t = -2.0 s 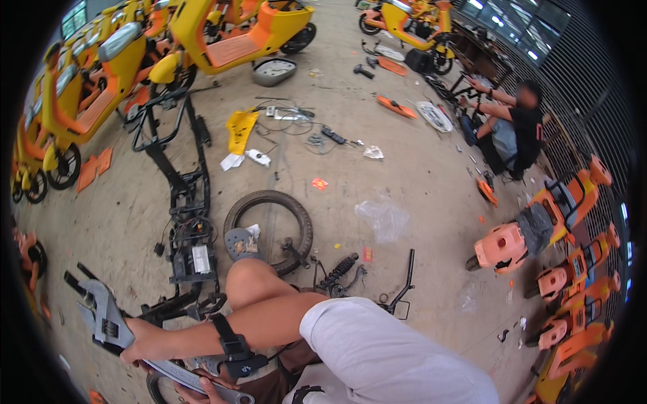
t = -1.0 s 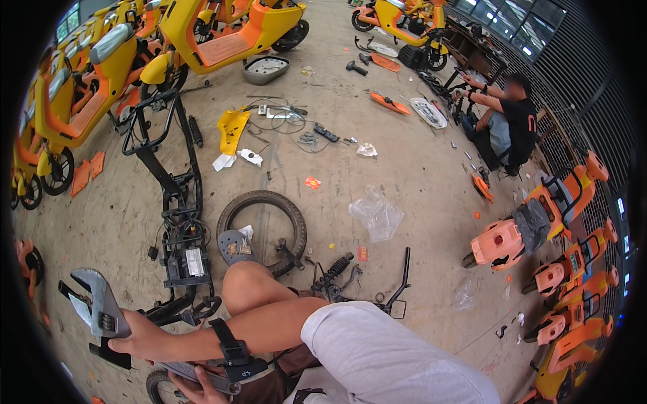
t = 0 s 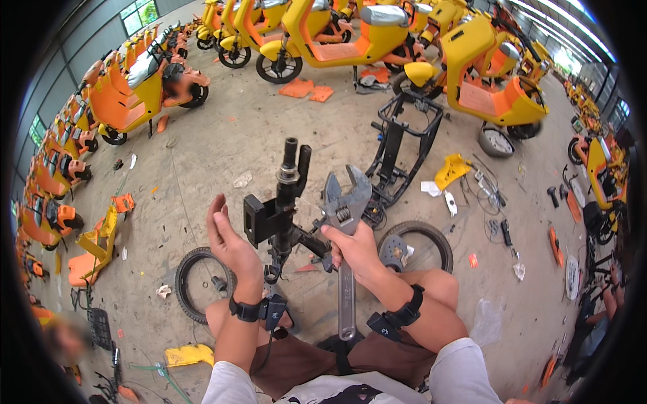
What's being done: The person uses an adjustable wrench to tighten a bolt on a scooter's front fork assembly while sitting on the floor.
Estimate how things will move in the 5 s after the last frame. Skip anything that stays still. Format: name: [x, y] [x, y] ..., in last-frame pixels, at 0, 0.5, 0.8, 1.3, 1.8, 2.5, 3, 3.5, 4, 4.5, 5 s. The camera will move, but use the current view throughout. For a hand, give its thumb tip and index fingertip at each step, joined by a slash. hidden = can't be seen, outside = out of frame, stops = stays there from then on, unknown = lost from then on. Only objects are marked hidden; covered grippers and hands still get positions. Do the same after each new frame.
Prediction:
large silver adjustable wrench: [347, 252] [356, 240] [365, 222] [358, 235] [357, 238] [360, 229] [361, 228] [363, 229] [366, 227] [359, 229] [350, 243]
left hand: [222, 214]/[224, 199] [279, 219]/[257, 200] [279, 221]/[258, 202] [277, 221]/[257, 203] stops
right hand: [326, 228]/[333, 232] [325, 229]/[336, 211] [330, 221]/[340, 179] [319, 217]/[333, 208] [326, 204]/[328, 209] [332, 195]/[330, 202] [329, 190]/[333, 201] [327, 188]/[333, 203] [330, 187]/[332, 201] [328, 190]/[330, 203] [318, 193]/[320, 207]

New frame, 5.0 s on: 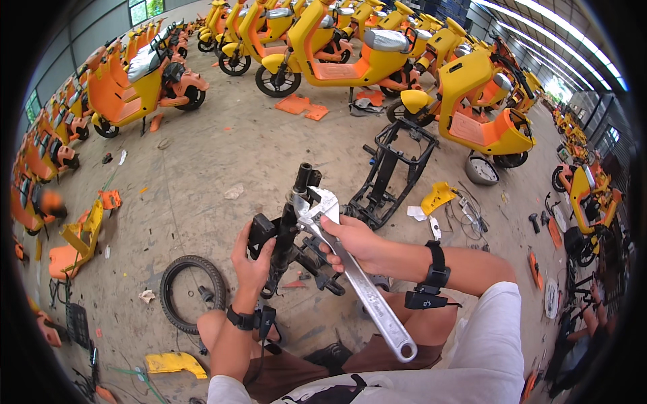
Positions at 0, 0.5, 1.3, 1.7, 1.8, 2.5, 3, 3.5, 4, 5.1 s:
large silver adjustable wrench: [349, 265] [329, 278] [310, 283] [295, 287] [288, 293] [300, 296] [323, 287] [343, 277] [352, 275] [304, 292]
left hand: [271, 241]/[253, 223] [271, 238]/[252, 220] [329, 312]/[295, 280] [314, 305]/[296, 285] [303, 302]/[288, 285] [325, 300]/[328, 296] [346, 284]/[352, 285] [368, 269]/[374, 272] [377, 263]/[384, 267] [329, 282]/[330, 288]
right hand: [321, 217]/[321, 230] [311, 214]/[303, 233] [315, 222]/[298, 230] [308, 227]/[284, 232] [305, 232]/[282, 238] [330, 206]/[309, 233] [329, 203]/[305, 216] [331, 195]/[313, 217] [331, 194]/[318, 218] [320, 207]/[315, 238]

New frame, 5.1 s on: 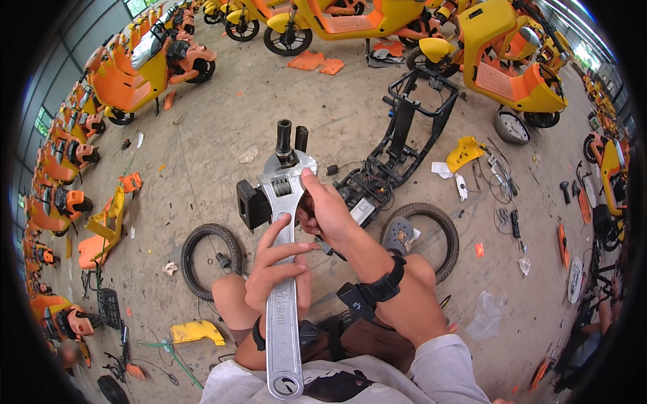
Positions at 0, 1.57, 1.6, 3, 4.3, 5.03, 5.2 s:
large silver adjustable wrench: [282, 268] [201, 173] [197, 179] [232, 283] [229, 291] [224, 295] [224, 295]
left hand: [305, 259]/[303, 268] [162, 163]/[170, 167] [157, 167]/[166, 172] [197, 276]/[203, 282] [196, 281]/[203, 287] [192, 284]/[198, 290] [191, 284]/[198, 290]
right hand: [309, 169]/[303, 205] [285, 195]/[271, 205] [294, 187]/[283, 194] [291, 154]/[298, 148] [284, 155]/[305, 145] [285, 156]/[292, 150] [285, 155]/[297, 147]

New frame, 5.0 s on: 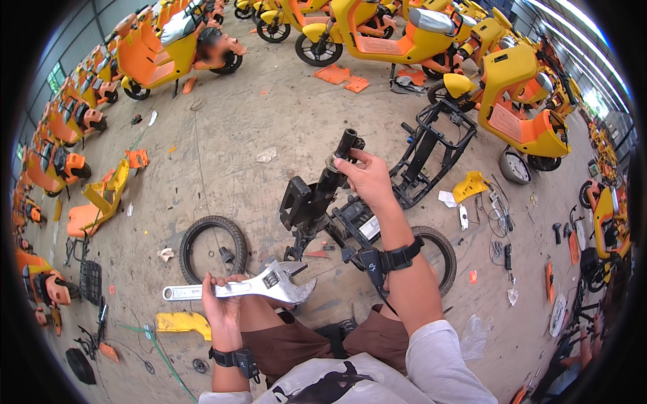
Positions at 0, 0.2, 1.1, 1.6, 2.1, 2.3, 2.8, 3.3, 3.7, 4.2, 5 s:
right hand: [337, 161]/[339, 157] [337, 160]/[343, 155] [343, 166]/[340, 156] [344, 163]/[340, 154] [337, 164]/[336, 158] [336, 163]/[336, 158] [335, 161]/[338, 154] [337, 163]/[342, 156] [345, 163]/[336, 155] [351, 165]/[344, 149] [357, 162]/[342, 152]

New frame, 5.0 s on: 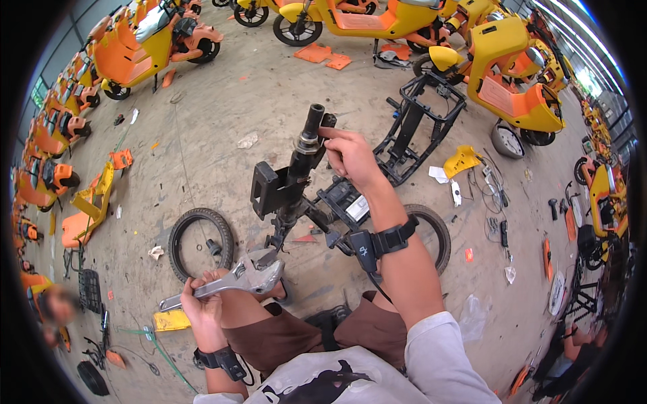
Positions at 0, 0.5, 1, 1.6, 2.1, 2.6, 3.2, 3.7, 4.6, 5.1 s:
large silver adjustable wrench: [224, 283] [240, 280] [218, 284] [222, 285] [226, 289] [225, 289] [229, 286] [231, 281] [207, 266] [197, 267]
left hand: [188, 278]/[192, 285] [186, 279]/[191, 287] [183, 273]/[188, 283] [188, 273]/[194, 283] [192, 277]/[196, 286] [189, 278]/[195, 285] [205, 272]/[215, 280] [215, 267]/[224, 273] [186, 259]/[185, 264] [176, 260]/[176, 264]
right hand: [329, 143]/[313, 133] [316, 140]/[309, 131] [305, 147]/[298, 137] [303, 144]/[310, 135] [312, 145]/[316, 134] [316, 143]/[318, 135] [322, 142]/[330, 133] [431, 171]/[422, 154] [388, 312]/[407, 301] [396, 278]/[392, 286]

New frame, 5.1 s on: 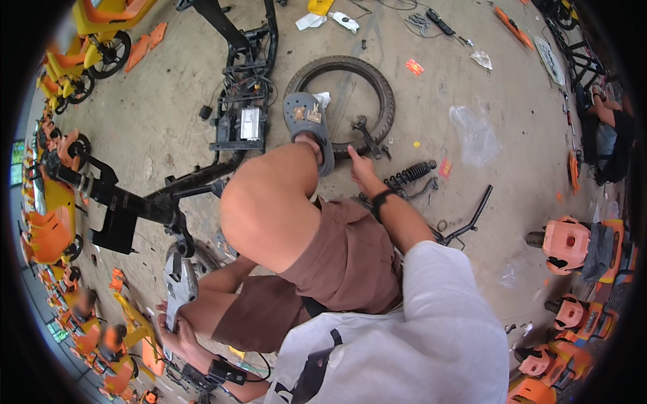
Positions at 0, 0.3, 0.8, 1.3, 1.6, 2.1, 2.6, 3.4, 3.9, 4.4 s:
large silver adjustable wrench: [174, 306] [175, 305] [155, 298] [140, 289] [155, 211] [161, 207] [149, 191] [146, 192] [139, 240] [133, 258]
left hand: [158, 316]/[159, 319] [160, 311]/[160, 313] [134, 322]/[142, 323] [149, 306]/[108, 294] [196, 272]/[220, 241] [188, 252]/[205, 205] [184, 227]/[197, 177] [107, 229]/[112, 219] [108, 227]/[115, 219] [110, 224]/[115, 215]
right hand: [352, 148]/[357, 159] [352, 150]/[361, 159] [241, 299]/[235, 279] [115, 221]/[118, 232] [117, 169]/[124, 179] [132, 190]/[144, 202] [123, 182]/[137, 198] [120, 184]/[134, 200] [111, 225]/[123, 229] [107, 243]/[114, 238]

